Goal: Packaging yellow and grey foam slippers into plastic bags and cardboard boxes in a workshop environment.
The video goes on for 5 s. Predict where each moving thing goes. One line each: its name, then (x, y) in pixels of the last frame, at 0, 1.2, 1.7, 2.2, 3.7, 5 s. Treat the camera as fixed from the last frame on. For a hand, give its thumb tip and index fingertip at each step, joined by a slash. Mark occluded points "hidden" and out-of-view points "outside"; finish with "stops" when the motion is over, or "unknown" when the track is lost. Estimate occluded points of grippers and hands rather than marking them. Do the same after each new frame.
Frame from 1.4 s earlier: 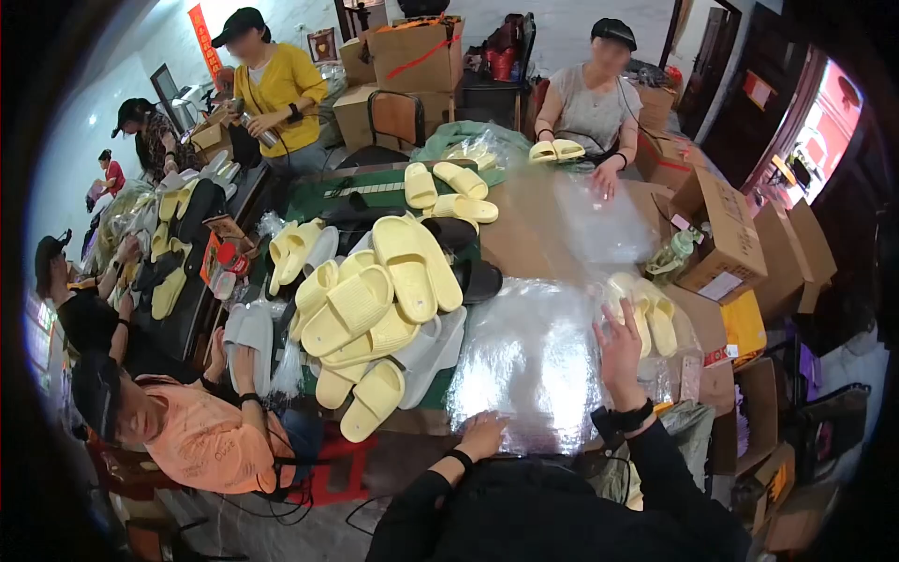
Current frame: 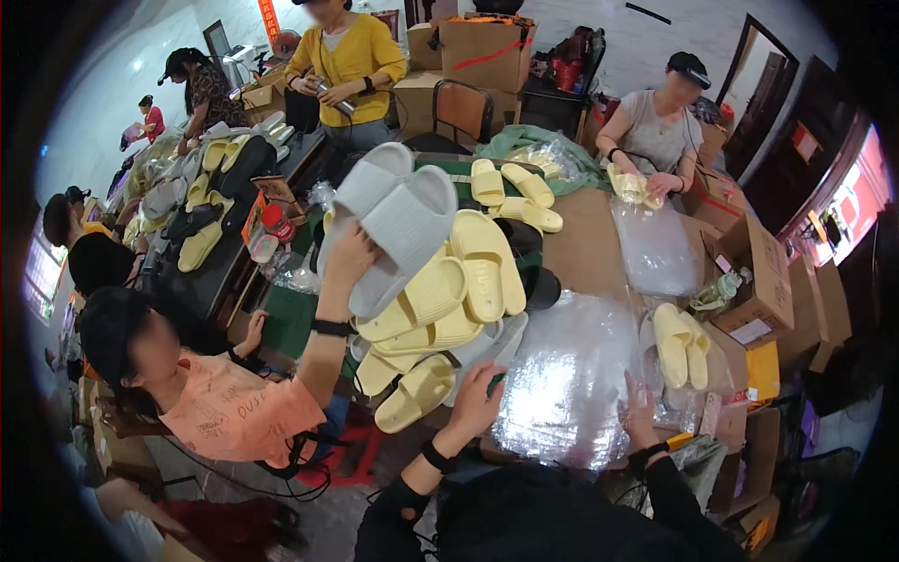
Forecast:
pair of grey foam slippers: (386, 225) (426, 235) (575, 338) (583, 394) (593, 481) (599, 447)
clear plastic bag: (569, 379) (569, 379) (569, 379) (569, 379) (569, 379) (578, 356)
left hand: (502, 386)/(502, 371) (418, 228)/(414, 223) (579, 336)/(569, 342) (548, 432)/(544, 428) (551, 421)/(557, 415) (568, 388)/(571, 383)
right hand: (627, 405)/(629, 377) (549, 435)/(553, 415) (552, 430)/(554, 421) (598, 429)/(603, 421) (612, 483)/(606, 480) (619, 453)/(608, 452)

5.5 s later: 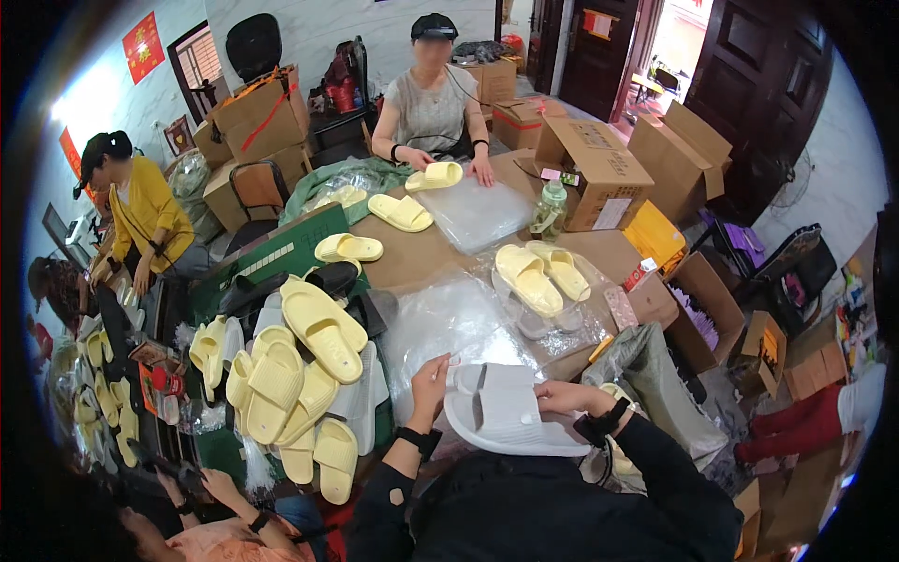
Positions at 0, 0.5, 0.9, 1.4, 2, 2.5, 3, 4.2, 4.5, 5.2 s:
pair of grey foam slippers: (508, 407) (512, 377) (508, 373) (499, 342) (490, 324) (478, 349) (439, 355) (400, 374) (398, 370) (379, 390)
clear plastic bag: (452, 344) (453, 352) (459, 348) (473, 326) (471, 318) (465, 347) (430, 366) (398, 376) (393, 373) (376, 392)
left hand: (445, 362)/(446, 357) (460, 376)/(466, 362) (476, 386)/(484, 374) (492, 394)/(504, 381) (497, 420)/(505, 400) (371, 351)/(330, 332) (461, 406)/(464, 385) (434, 365)/(449, 361) (426, 365)/(450, 362) (463, 424)/(458, 406)
right hand: (535, 410)/(530, 412) (519, 392)/(518, 384) (509, 390)/(515, 380) (501, 372)/(501, 364) (490, 363)/(496, 349) (507, 368)/(503, 349) (478, 371)/(479, 354) (482, 384)/(470, 335) (480, 363)/(475, 355) (481, 305)/(476, 304)

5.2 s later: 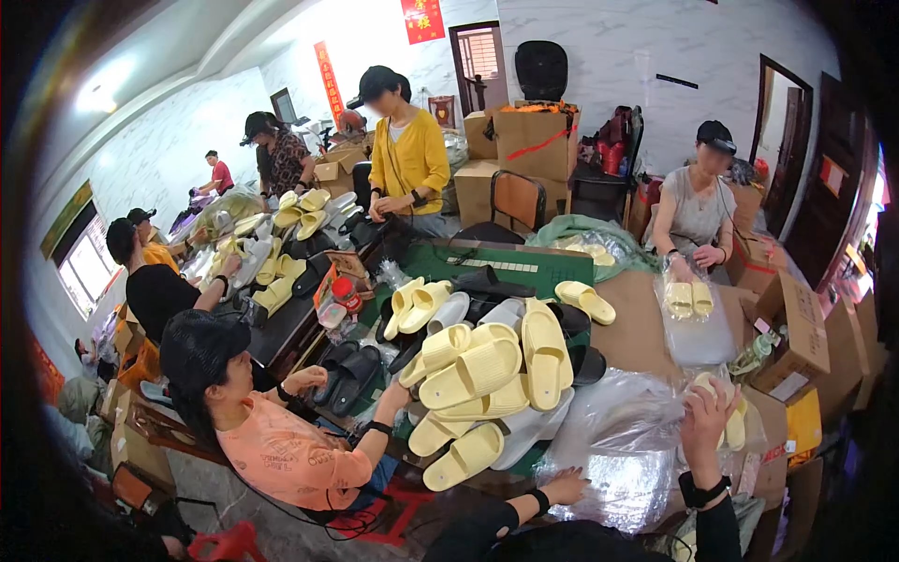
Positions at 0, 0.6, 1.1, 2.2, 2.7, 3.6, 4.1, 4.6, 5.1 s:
pair of grey foam slippers: (628, 429) (654, 427) (718, 360) (681, 406) stops
clear plastic bag: (628, 429) (655, 422) (721, 364) (694, 418) stops
left hand: (582, 496)/(589, 480) (557, 502)/(570, 488) (553, 510)/(566, 494) (579, 495)/(576, 491) outside outside outside outside outside
right hand: (692, 408)/(691, 405) (702, 380)/(704, 376) (746, 405)/(748, 402) (634, 473)/(628, 460) (609, 501)/(604, 488) (606, 506)/(598, 488) (607, 505)/(599, 488) (605, 506)/(596, 488) (599, 503)/(591, 491)

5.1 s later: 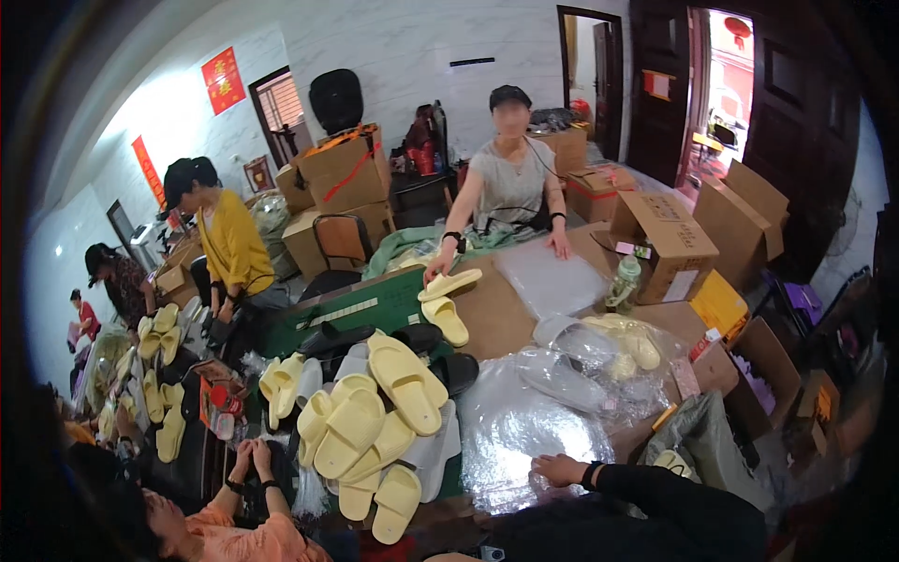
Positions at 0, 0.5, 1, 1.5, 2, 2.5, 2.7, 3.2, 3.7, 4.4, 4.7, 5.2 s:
left hand: outside outside outside outside outside outside outside outside outside (341, 452)/(325, 452) (338, 442)/(321, 438) (347, 421)/(335, 413)

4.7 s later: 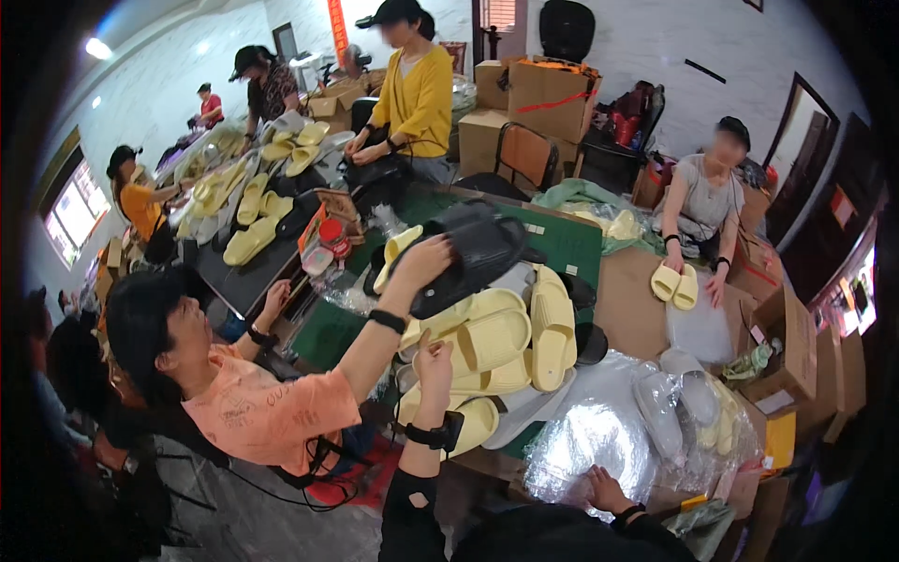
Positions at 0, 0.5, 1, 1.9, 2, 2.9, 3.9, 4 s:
pair of black foam slippers: (461, 256) (461, 256) (506, 259) (546, 269) (547, 268) (713, 297) (713, 415) (711, 417)
left hand: (450, 347)/(429, 333) (475, 333)/(465, 317) (463, 359)/(449, 337) (496, 275)/(457, 257) (495, 273)/(457, 255) (558, 282)/(568, 273) (619, 422)/(626, 426) (619, 427)/(626, 431)
right hand: (586, 498)/(590, 474) (588, 496)/(587, 474) (578, 496)/(580, 475) (564, 492)/(566, 473) (564, 492)/(566, 473) (564, 486)/(566, 468) (565, 492)/(566, 484) (565, 493)/(565, 485)

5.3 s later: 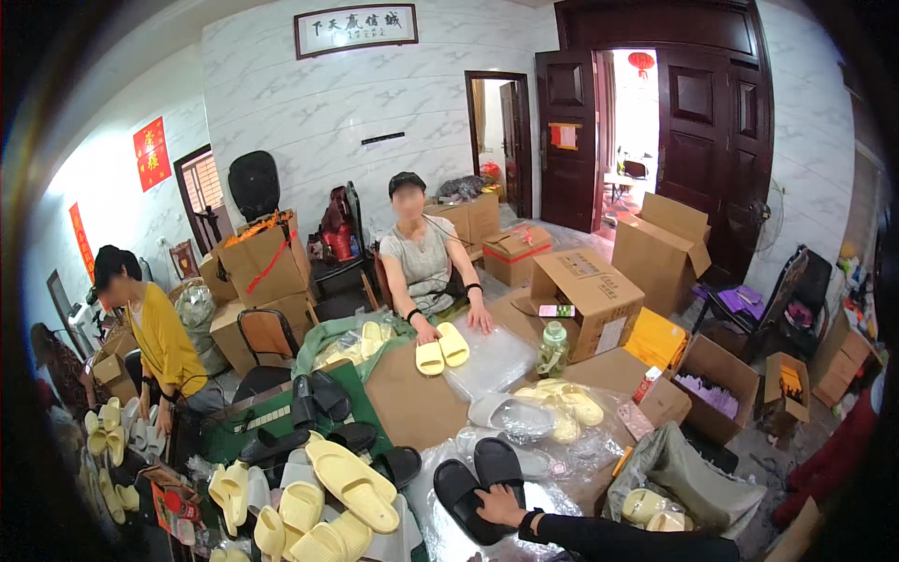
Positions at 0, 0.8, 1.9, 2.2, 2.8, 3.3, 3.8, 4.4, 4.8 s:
pair of black foam slippers: (480, 488) (484, 486) (527, 499) (558, 530) (559, 541) (554, 538) (553, 543) (552, 547) (548, 550)
left hand: outside/(499, 561) outside/(492, 560) outside/(496, 549) outside/(510, 542) (499, 559)/(499, 550) (493, 555)/(494, 549) (497, 549)/(496, 543) (495, 549)/(491, 548) (493, 549)/(489, 546)
right hand: (478, 509)/(479, 493) (479, 508)/(472, 494) (541, 504)/(541, 489) (573, 528)/(565, 518) (576, 532)/(570, 528) (574, 528)/(565, 530) (583, 525)/(574, 525) stops

